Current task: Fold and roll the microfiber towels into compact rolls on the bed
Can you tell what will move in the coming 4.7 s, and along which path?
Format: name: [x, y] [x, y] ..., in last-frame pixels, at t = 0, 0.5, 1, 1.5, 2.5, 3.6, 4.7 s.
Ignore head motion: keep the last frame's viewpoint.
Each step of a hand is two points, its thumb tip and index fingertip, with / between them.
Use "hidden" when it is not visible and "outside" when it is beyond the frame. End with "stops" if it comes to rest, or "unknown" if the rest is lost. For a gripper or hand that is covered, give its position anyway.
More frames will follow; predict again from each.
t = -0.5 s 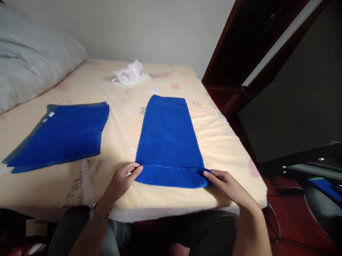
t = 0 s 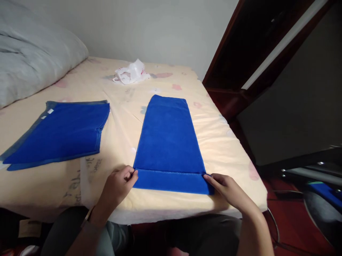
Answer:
left hand: [136, 171]/[131, 179] [136, 176]/[139, 170] [133, 176]/[136, 173] [137, 174]/[139, 172] [131, 184]/[142, 177] [137, 170]/[138, 166] [134, 171]/[142, 166]
right hand: [204, 175]/[213, 188] [203, 177]/[206, 182] [202, 174]/[201, 174] [204, 177]/[205, 179] [201, 185]/[197, 177] [205, 169]/[203, 169] [204, 172]/[199, 166]

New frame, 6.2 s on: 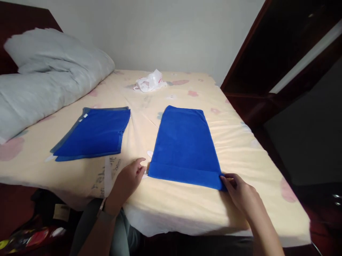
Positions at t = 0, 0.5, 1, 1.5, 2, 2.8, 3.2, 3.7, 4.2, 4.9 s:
royal blue microfiber towel: [185, 147] [185, 148] [184, 144] [184, 139] [185, 147] [185, 148] [185, 144] [186, 146] [187, 152] [185, 146]
left hand: [144, 167]/[145, 161] [149, 176]/[159, 169] [150, 170]/[155, 166] [154, 159]/[152, 150] [153, 161]/[154, 158] [150, 174]/[161, 168] [150, 167]/[156, 160] [152, 162]/[152, 161] [154, 170]/[156, 163] [153, 164]/[155, 158]
right hand: [223, 176]/[223, 177] [222, 177]/[223, 177] [220, 185]/[215, 173] [217, 171]/[219, 161] [222, 172]/[218, 172] [224, 180]/[219, 172] [221, 176]/[218, 167] [230, 171]/[227, 164] [230, 176]/[229, 171] [225, 171]/[222, 167]

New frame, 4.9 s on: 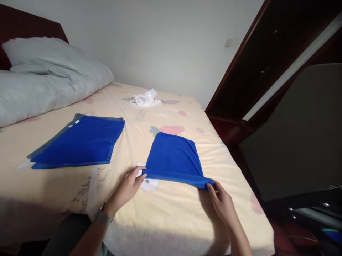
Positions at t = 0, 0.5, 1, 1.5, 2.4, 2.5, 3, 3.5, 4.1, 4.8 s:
royal blue microfiber towel: [175, 160] [175, 172] [174, 172] [175, 175] [175, 167] [175, 167] [175, 172] [176, 172] [176, 175] [176, 180]
left hand: [145, 175]/[147, 169] [144, 179]/[143, 178] [144, 178]/[141, 171] [145, 181]/[146, 177] [146, 178]/[146, 168] [146, 176]/[145, 166] [146, 177]/[143, 171] [146, 175]/[144, 173] [139, 187]/[150, 178] [143, 177]/[145, 169]
right hand: [208, 184]/[206, 181] [209, 188]/[205, 189] [206, 187]/[205, 186] [206, 188]/[208, 193] [208, 185]/[208, 179] [208, 184]/[208, 179] [207, 185]/[208, 183] [208, 184]/[208, 180] [208, 195]/[206, 184] [213, 193]/[212, 183]

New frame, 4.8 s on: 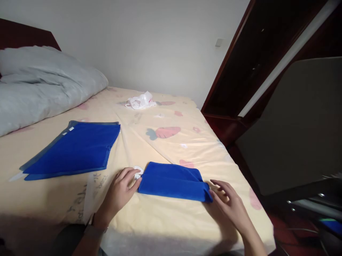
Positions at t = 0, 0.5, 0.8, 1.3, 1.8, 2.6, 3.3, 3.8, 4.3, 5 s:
royal blue microfiber towel: [173, 181] [174, 174] [172, 171] [171, 164] [174, 171] [197, 139] [201, 141] [204, 143] stops
royal blue microfiber towel: [78, 149] [78, 149] [78, 149] [78, 149] [78, 149] [78, 149] [78, 149] [79, 149] [76, 149] [163, 199]
left hand: [140, 180]/[142, 173] [143, 174]/[146, 171] [150, 166]/[148, 167] [145, 159]/[143, 159] [146, 169]/[150, 162] [176, 131]/[172, 129] [131, 148]/[133, 144] [87, 169]/[89, 168] [95, 156]/[100, 152] [138, 172]/[136, 166]
right hand: [211, 191]/[210, 181] [205, 178]/[203, 174] [196, 167]/[202, 175] [201, 160]/[204, 156] [198, 167]/[202, 162] [228, 135]/[237, 132] unknown

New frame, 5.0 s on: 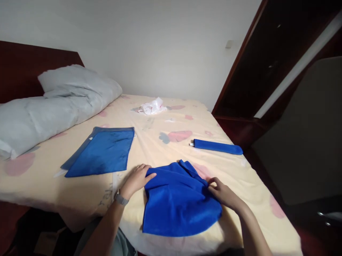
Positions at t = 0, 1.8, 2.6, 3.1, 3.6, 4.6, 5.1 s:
royal blue microfiber towel: [179, 201] [175, 133] [177, 162] [178, 160] [175, 163] stops
right hand: [207, 186]/[208, 184] outside [203, 190]/[200, 197] [210, 194]/[219, 207] [204, 194]/[212, 207] [203, 201]/[207, 205] [206, 197]/[206, 201]

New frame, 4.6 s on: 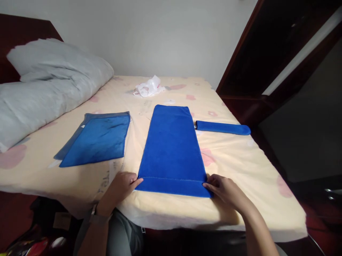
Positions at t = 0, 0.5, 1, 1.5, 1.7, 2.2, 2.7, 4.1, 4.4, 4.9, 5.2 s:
royal blue microfiber towel: [172, 149] [172, 148] [173, 146] [172, 151] [172, 149] [172, 149] [173, 148] [173, 147] [173, 147] [173, 147] [172, 142]
left hand: [142, 179]/[131, 187] [140, 177]/[144, 178] [139, 171]/[142, 171] [141, 172]/[140, 176] [143, 175]/[138, 180] [141, 176]/[141, 176] [142, 173]/[139, 176] [142, 176]/[140, 169] [142, 172]/[142, 174] [138, 184]/[146, 172] [138, 176]/[142, 172]
right hand: [205, 183]/[209, 187] [208, 180]/[208, 183] [209, 177]/[208, 180] [204, 196]/[196, 183] [205, 195]/[197, 182] [206, 195]/[197, 181] [205, 176]/[200, 174] [206, 179]/[203, 178] [207, 178]/[203, 177] [204, 190]/[197, 177] [207, 177]/[202, 174]

